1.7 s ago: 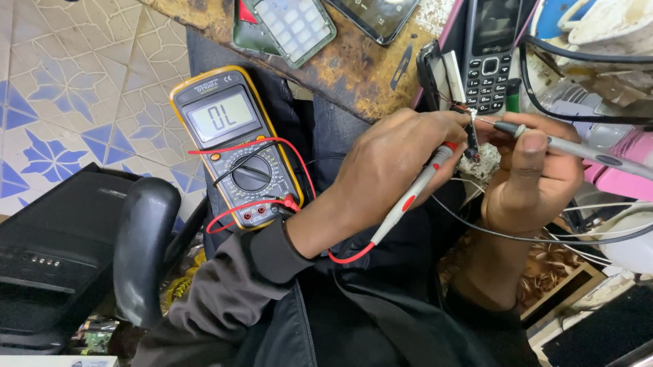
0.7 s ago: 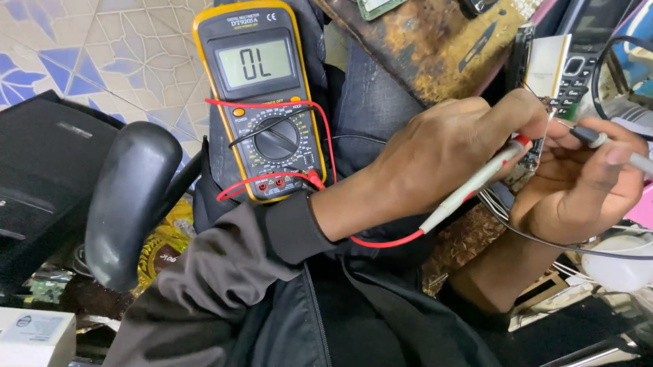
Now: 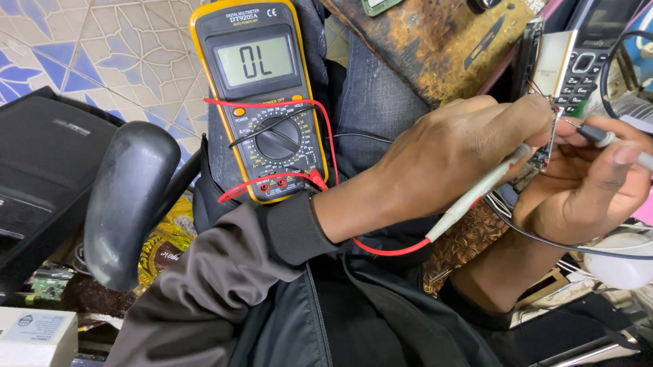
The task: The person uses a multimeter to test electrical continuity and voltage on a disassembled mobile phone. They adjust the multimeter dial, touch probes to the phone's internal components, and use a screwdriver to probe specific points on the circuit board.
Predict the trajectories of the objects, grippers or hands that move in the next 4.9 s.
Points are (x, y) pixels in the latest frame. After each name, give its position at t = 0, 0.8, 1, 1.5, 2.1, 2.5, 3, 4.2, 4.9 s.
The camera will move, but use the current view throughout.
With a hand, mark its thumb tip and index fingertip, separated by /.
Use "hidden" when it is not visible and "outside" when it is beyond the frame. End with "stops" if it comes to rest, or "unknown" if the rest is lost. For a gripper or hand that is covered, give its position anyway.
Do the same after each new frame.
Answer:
red-tipped multimeter probe: (477, 192) (478, 200) (490, 203) (476, 203) (459, 198) stops
black-tipped multimeter probe: (627, 150) outside outside (643, 194) (630, 211) (628, 210) (626, 210) (630, 210) (617, 204)
left hand: (499, 148)/(522, 150) (524, 155)/(558, 146) (551, 152)/(562, 162) (517, 159)/(537, 168) (535, 156)/(526, 152) stops
right hand: (630, 149)/(593, 126) (634, 153)/(593, 129) (631, 151)/(591, 130) (608, 164)/(579, 138) (599, 169)/(582, 141) (595, 173)/(579, 142) (593, 172)/(575, 142) (592, 171)/(574, 143) (588, 170)/(573, 139)

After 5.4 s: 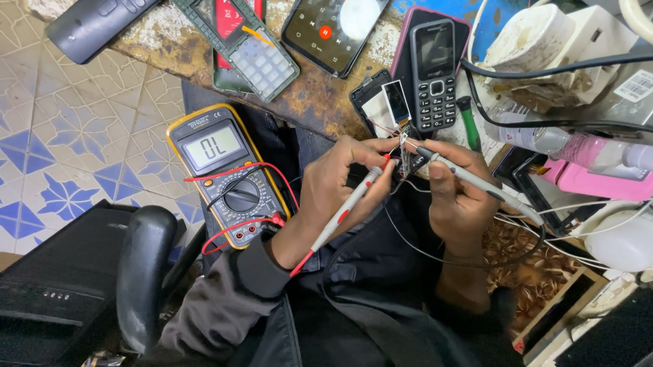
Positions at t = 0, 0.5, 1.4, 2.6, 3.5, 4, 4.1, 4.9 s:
red-tipped multimeter probe: (348, 207) (350, 208) (354, 207) (364, 200) (357, 203) (339, 210) (327, 213) (334, 184)
black-tipped multimeter probe: (477, 183) (479, 179) (480, 167) (478, 160) (478, 174) (420, 205) (427, 203) (447, 211)
disassembled phone with circuit board and black frame: (406, 156) (406, 155) (403, 153) (404, 145) (401, 156) (383, 152) (383, 151) (396, 160)
left hand: (391, 161)/(381, 160) (392, 162)/(384, 161) (386, 171)/(375, 159) (383, 170)/(373, 154) (388, 171)/(372, 157) (372, 176)/(362, 162) (366, 175)/(354, 163) (368, 146)/(379, 168)
right hand: (441, 163)/(433, 142) (442, 161)/(433, 141) (449, 152)/(445, 137) (456, 151)/(452, 133) (454, 158)/(456, 135) (399, 164)/(420, 142) (406, 163)/(429, 139) (432, 157)/(443, 139)

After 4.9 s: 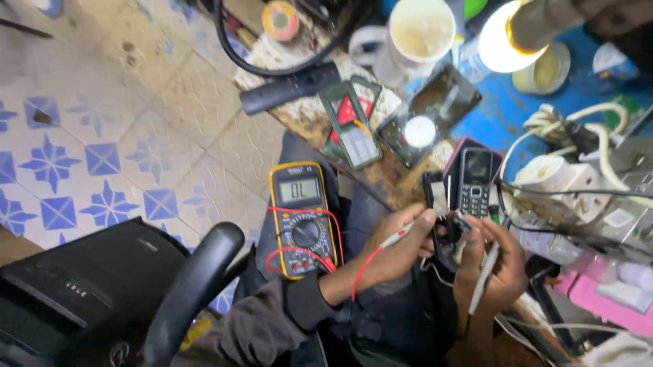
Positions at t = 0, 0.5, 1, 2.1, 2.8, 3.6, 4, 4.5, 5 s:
red-tipped multimeter probe: (397, 236) (380, 235) (329, 260) (287, 257) (288, 262) (292, 261) (297, 260) (297, 266) (300, 311)
black-tipped multimeter probe: (485, 275) (476, 313) (475, 326) (416, 290) (438, 304) (424, 297) (438, 295) (441, 302) (426, 309)
disassembled phone with circuit board and black frame: (449, 228) (435, 241) (402, 253) (368, 276) (383, 309) (379, 302) (382, 289) (380, 287) (372, 316)
left hand: (432, 213)/(432, 233) (421, 212)/(417, 195) (376, 219)/(415, 211) (326, 237)/(349, 198) (332, 255)/(361, 220) (321, 258)/(367, 215) (307, 262)/(376, 216) (285, 269)/(377, 234) (360, 310)/(371, 275)
right hand: (478, 231)/(486, 222) (461, 247)/(470, 235) (447, 271)/(457, 251) (411, 286)/(425, 261) (441, 314)/(433, 289) (432, 311)/(436, 282) (430, 297)/(438, 272) (425, 291)/(438, 267) (417, 323)/(427, 292)

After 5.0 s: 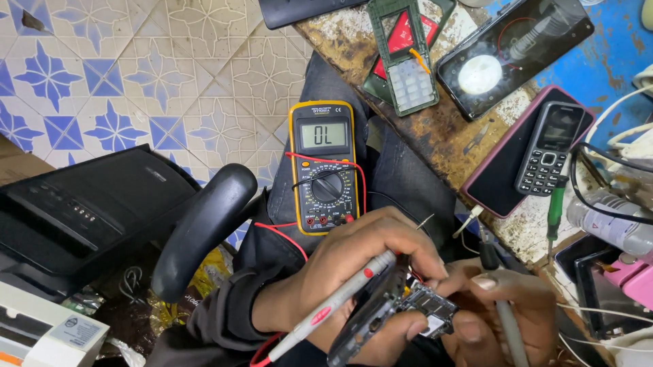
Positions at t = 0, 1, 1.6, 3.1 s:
red-tipped multimeter probe: (335, 303) (337, 293) (334, 286) (267, 261)
black-tipped multimeter probe: (507, 321) (508, 319) (509, 306) (413, 258)
disassembled phone with circuit board and black frame: (420, 309) (414, 307) (413, 298) (364, 236)
left hand: (423, 319)/(435, 266) (426, 325)/(437, 267) (418, 313)/(437, 257) (378, 237)/(379, 201)
right hand: (469, 317)/(486, 283) (459, 319)/(479, 279) (463, 302)/(483, 274) (459, 219)/(457, 191)

